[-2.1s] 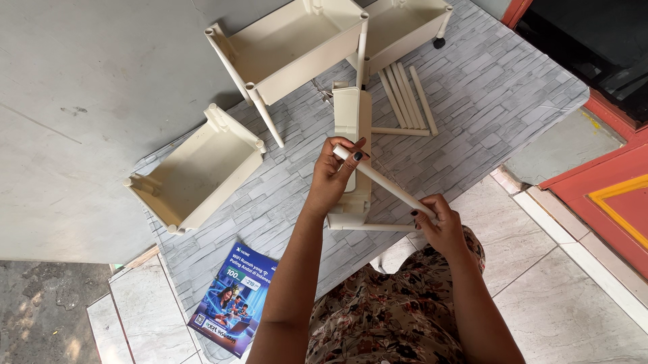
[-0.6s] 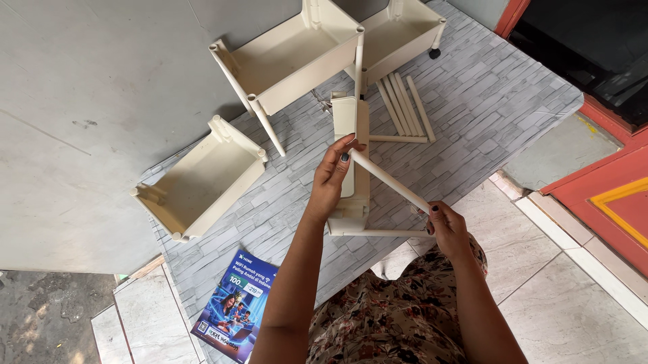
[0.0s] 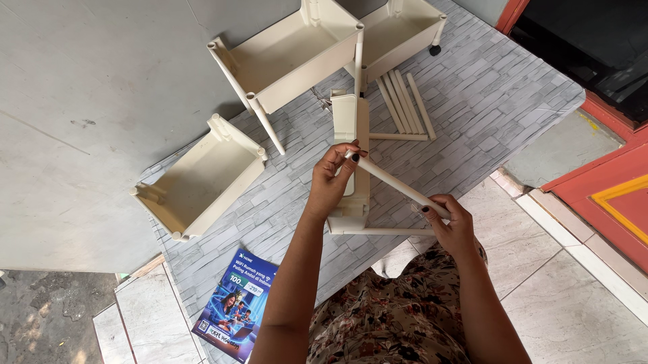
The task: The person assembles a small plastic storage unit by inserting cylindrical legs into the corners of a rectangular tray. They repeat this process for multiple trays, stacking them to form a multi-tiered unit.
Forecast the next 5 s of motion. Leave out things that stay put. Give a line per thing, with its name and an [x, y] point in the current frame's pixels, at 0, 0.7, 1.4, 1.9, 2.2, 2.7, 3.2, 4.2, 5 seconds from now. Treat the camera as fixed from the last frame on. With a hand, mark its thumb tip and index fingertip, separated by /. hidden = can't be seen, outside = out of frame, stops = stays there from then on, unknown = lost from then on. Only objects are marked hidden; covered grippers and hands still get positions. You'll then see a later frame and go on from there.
cream plastic tray with legs: [352, 170] [352, 170] [352, 170] [343, 161] [347, 159] stops
cream cylindrical leg: [397, 185] [397, 189] [397, 218] [391, 224] [390, 218] [388, 216] stops
left hand: [356, 158]/[360, 150] [357, 159]/[363, 155] [330, 161]/[335, 159] [327, 177]/[348, 180] [326, 177]/[350, 192] [331, 176]/[347, 203] [321, 175]/[347, 198] [331, 187]/[343, 208] [328, 186]/[338, 213]
right hand: [424, 209]/[427, 203] [417, 211]/[418, 199] [426, 232]/[422, 216] [420, 236]/[416, 221] [425, 227]/[419, 213] [430, 220]/[419, 210] [421, 227]/[418, 205] [427, 226]/[412, 215] [432, 219]/[408, 214]

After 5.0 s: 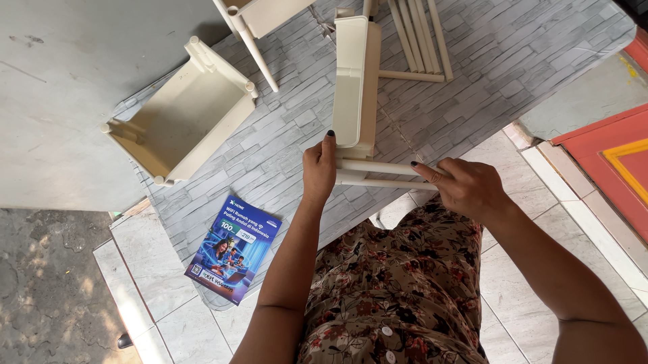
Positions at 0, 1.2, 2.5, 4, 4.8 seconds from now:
cream plastic tray with legs: [355, 96] [354, 96] [356, 94] [358, 78] [342, 81]
left hand: [329, 132]/[340, 163] [328, 134]/[336, 162] [332, 133]/[336, 162] [329, 148]/[347, 156] [331, 164]/[327, 165]
right hand: [443, 174]/[416, 167] [433, 176]/[418, 167] [433, 171]/[419, 164] [433, 183]/[412, 167] [402, 182]/[394, 170]

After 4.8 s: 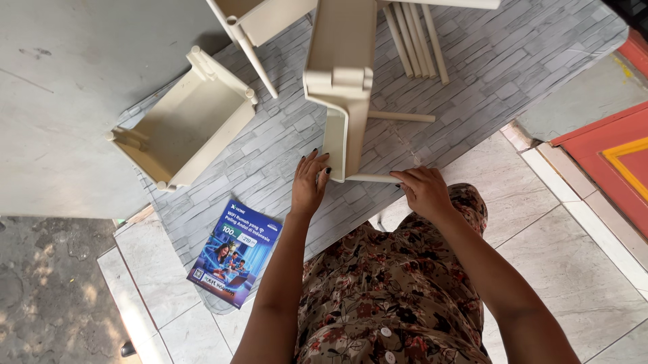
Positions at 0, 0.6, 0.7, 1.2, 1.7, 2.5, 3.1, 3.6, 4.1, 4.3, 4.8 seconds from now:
cream plastic tray with legs: [340, 86] [338, 101] [338, 101] [343, 95] [343, 95] [351, 100] [352, 97] [352, 104] [348, 104] stops
cream cylindrical leg: [380, 179] [384, 176] [383, 176] [398, 178] stops
cream cylindrical leg: [435, 42] [435, 42] [435, 42] [435, 42] [435, 42] [435, 42] [449, 51] [448, 91] [447, 90] [449, 97] [420, 121]
left hand: [330, 168]/[327, 168] [332, 173]/[327, 171] [331, 173]/[327, 170] [320, 166]/[311, 149] [361, 107]/[354, 88] [386, 83]/[374, 45] [390, 83]/[377, 46] [391, 87]/[379, 48] [389, 86]/[376, 51] [386, 86]/[374, 50] [388, 113]/[382, 59]
right hand: [401, 185]/[394, 173] [400, 182]/[391, 173] [400, 181]/[391, 173] [410, 169]/[402, 161] [432, 135]/[426, 126] [449, 104]/[448, 78] [451, 110]/[447, 91] [449, 145]/[449, 138] [446, 127]/[456, 122] [449, 132]/[451, 132] [432, 162]/[431, 152]

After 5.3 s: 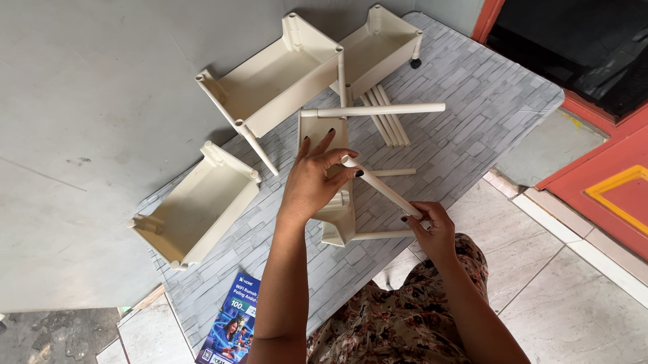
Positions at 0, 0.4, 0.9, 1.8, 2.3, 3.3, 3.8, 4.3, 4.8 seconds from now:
left hand: [359, 175]/[355, 159] [356, 174]/[354, 158] [355, 172]/[353, 161] [353, 165]/[355, 164] [348, 160]/[344, 145] [358, 173]/[358, 161] stops
right hand: [407, 216]/[411, 206] [411, 214]/[412, 205] [409, 215]/[412, 206] [427, 209]/[410, 214] [435, 205]/[417, 215] [424, 212]/[415, 212] [418, 214]/[420, 210] [423, 209]/[415, 212] [428, 208]/[411, 220]

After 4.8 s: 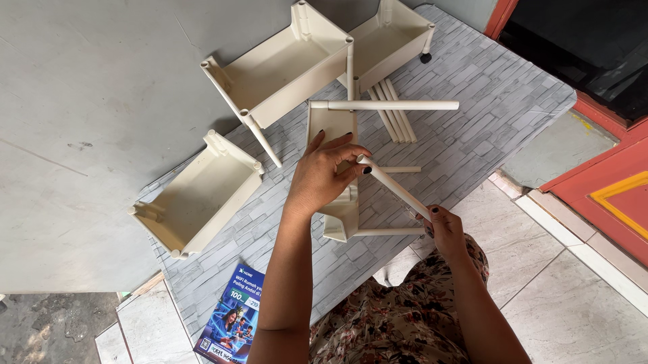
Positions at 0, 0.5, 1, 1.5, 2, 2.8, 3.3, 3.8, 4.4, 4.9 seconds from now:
left hand: [365, 171]/[366, 156] [366, 173]/[365, 160] [365, 156]/[360, 142] [300, 132]/[312, 126] [293, 159]/[304, 141] [331, 168]/[314, 148] [344, 176]/[313, 151] [339, 172]/[314, 149] [324, 165]/[313, 147] [325, 167]/[312, 149]
right hand: [434, 207]/[417, 218] [436, 208]/[416, 222] [426, 209]/[425, 205] [438, 208]/[440, 200] [434, 206]/[437, 195] [446, 204]/[435, 194] [446, 205]/[430, 194] [436, 209]/[426, 186] [450, 190]/[422, 187] [439, 205]/[420, 188]

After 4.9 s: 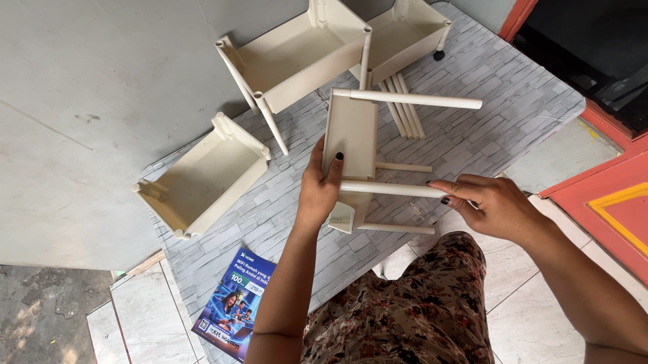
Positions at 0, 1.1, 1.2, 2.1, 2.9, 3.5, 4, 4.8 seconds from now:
cream plastic tray with legs: [350, 156] [351, 154] [351, 154] [351, 157] [348, 161] [349, 164] [356, 172] [350, 164]
cream cylindrical leg: [405, 190] [406, 188] [406, 188] [407, 185] [403, 190] [405, 192] [412, 202] [407, 198]
left hand: [340, 157]/[326, 138] [340, 158]/[326, 137] [340, 158]/[326, 137] [341, 158]/[329, 137] [338, 163]/[326, 139] [338, 165]/[327, 142] [344, 174]/[330, 149] [325, 178]/[327, 166]
right hand: [451, 203]/[433, 185] [456, 193]/[429, 184] [457, 194]/[430, 183] [458, 190]/[439, 181] [450, 200]/[429, 183] [454, 198]/[440, 186] [459, 211]/[437, 195] [459, 205]/[439, 193]

